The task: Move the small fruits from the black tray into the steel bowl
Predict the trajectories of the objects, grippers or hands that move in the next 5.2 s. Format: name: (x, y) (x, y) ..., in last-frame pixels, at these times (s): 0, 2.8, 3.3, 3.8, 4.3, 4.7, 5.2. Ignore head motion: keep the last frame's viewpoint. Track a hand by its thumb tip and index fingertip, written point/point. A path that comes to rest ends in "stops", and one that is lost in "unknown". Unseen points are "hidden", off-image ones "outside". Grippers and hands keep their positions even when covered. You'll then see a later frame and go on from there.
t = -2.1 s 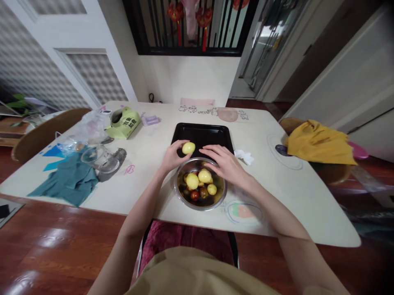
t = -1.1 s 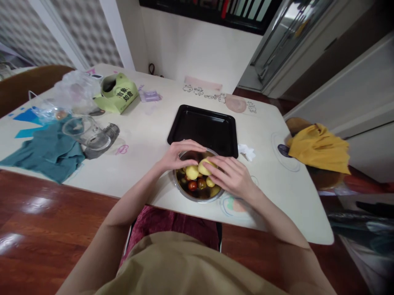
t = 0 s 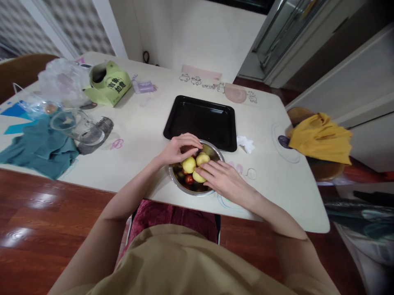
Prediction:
steel bowl: (196, 168) (192, 169) (194, 156) (202, 123) (209, 118) (210, 115) (210, 112)
large yellow lemon: (199, 175) (190, 174) (194, 164) (207, 133) (210, 132) (212, 133) (212, 136)
yellow lemon: (189, 165) (182, 164) (181, 152) (194, 120) (207, 124) (209, 123) (214, 125)
yellow lemon: (203, 161) (196, 160) (197, 146) (206, 116) (219, 121) (221, 124) (223, 129)
left hand: (200, 151)/(204, 151) (175, 167)/(176, 164) (173, 158)/(175, 148) (188, 126)/(187, 115) (197, 116)/(198, 103) (193, 110)/(199, 96) (195, 107)/(203, 91)

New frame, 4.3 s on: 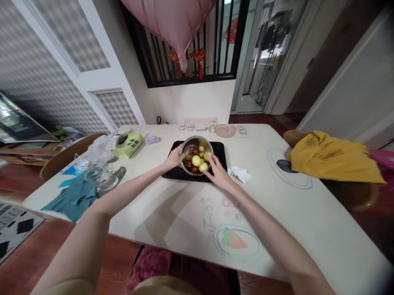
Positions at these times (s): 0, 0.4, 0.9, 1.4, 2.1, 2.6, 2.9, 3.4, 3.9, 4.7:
steel bowl: (196, 156) (196, 153) (194, 151) (197, 148) (180, 176) (185, 206) stops
small yellow-green jujube: hidden hidden hidden hidden hidden hidden (210, 155) (197, 156) (188, 176) (185, 194)
left hand: (186, 156)/(187, 145) (183, 151)/(187, 141) (183, 149)/(188, 137) (185, 155)/(193, 142) (165, 171)/(170, 163) (175, 184)/(179, 183) (180, 169)/(185, 169) (171, 168)/(177, 169) (169, 181)/(176, 185) (171, 183)/(178, 188)
right hand: (204, 171)/(205, 153) (208, 172)/(206, 156) (209, 174)/(205, 160) (210, 173)/(205, 160) (212, 171)/(207, 158) (210, 156)/(207, 152) (211, 158)/(208, 155) (198, 158)/(199, 153) (191, 181)/(190, 174) (188, 201)/(182, 195)

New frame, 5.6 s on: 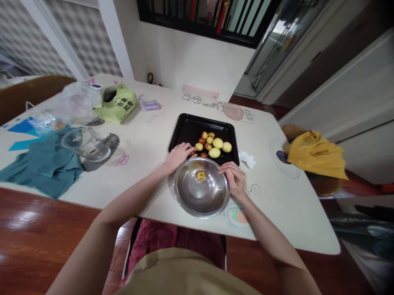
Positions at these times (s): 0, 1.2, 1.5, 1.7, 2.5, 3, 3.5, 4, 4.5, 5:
small dark red jujube: (194, 153) (194, 152) (194, 152) (193, 151) (193, 176) (190, 179) stops
left hand: (196, 154)/(196, 152) (197, 158)/(199, 154) (196, 153)/(195, 152) (196, 153)/(194, 151) (195, 185)/(199, 177) (190, 183)/(192, 179) (201, 176)/(200, 174) (196, 162)/(198, 170) stops
right hand: (227, 169)/(219, 177) (228, 169)/(219, 177) (227, 169)/(219, 177) (228, 169)/(219, 177) (227, 170)/(219, 178) (226, 170)/(218, 178) (226, 169)/(219, 174) (205, 152)/(202, 152) (207, 158)/(199, 154) (207, 158)/(204, 154)

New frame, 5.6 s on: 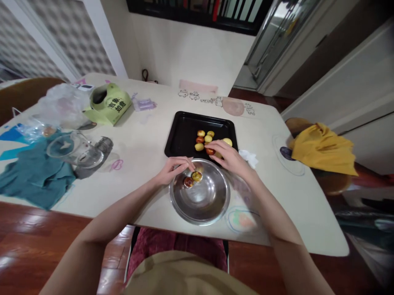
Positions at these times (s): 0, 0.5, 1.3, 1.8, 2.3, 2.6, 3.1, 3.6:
small red jujube: (210, 152) (204, 185) (205, 186) stops
small green-brown mottled jujube: (207, 146) (207, 146) (207, 146) (207, 146) (206, 147) (207, 149) (200, 184) (196, 196)
right hand: (210, 156)/(203, 150) (206, 184)/(201, 188) (205, 186)/(205, 186) (205, 149)/(205, 146) (206, 151)/(203, 145) (208, 153)/(203, 148) (206, 188)/(195, 180) (199, 200)/(189, 197)

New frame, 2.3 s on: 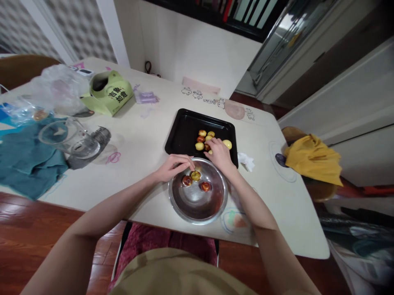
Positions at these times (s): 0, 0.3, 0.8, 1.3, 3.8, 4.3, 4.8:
small green-brown mottled jujube: (207, 147) (208, 149) (201, 184) (195, 195) (189, 190) stops
right hand: (206, 151)/(204, 145) (208, 153)/(203, 148) (205, 188)/(196, 179) (196, 199)/(187, 195) (223, 196)/(213, 188) stops

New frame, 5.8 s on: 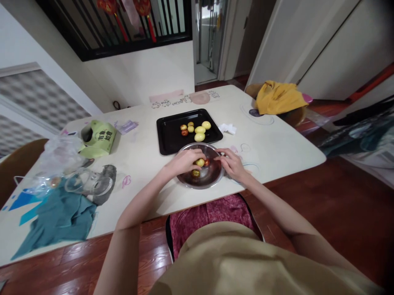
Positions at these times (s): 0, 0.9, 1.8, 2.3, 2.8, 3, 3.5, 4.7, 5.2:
small red jujube: (184, 133) (184, 133) (184, 133) (184, 133) (184, 134) (183, 134) (201, 153) (203, 158) (203, 159)
right hand: (221, 160)/(214, 161) (221, 160)/(214, 161) (222, 158)/(214, 160) (191, 136)/(186, 136) (187, 135)/(183, 136) (187, 134)/(182, 136) (201, 156)/(196, 153) (200, 156)/(196, 155) (191, 132)/(187, 129)

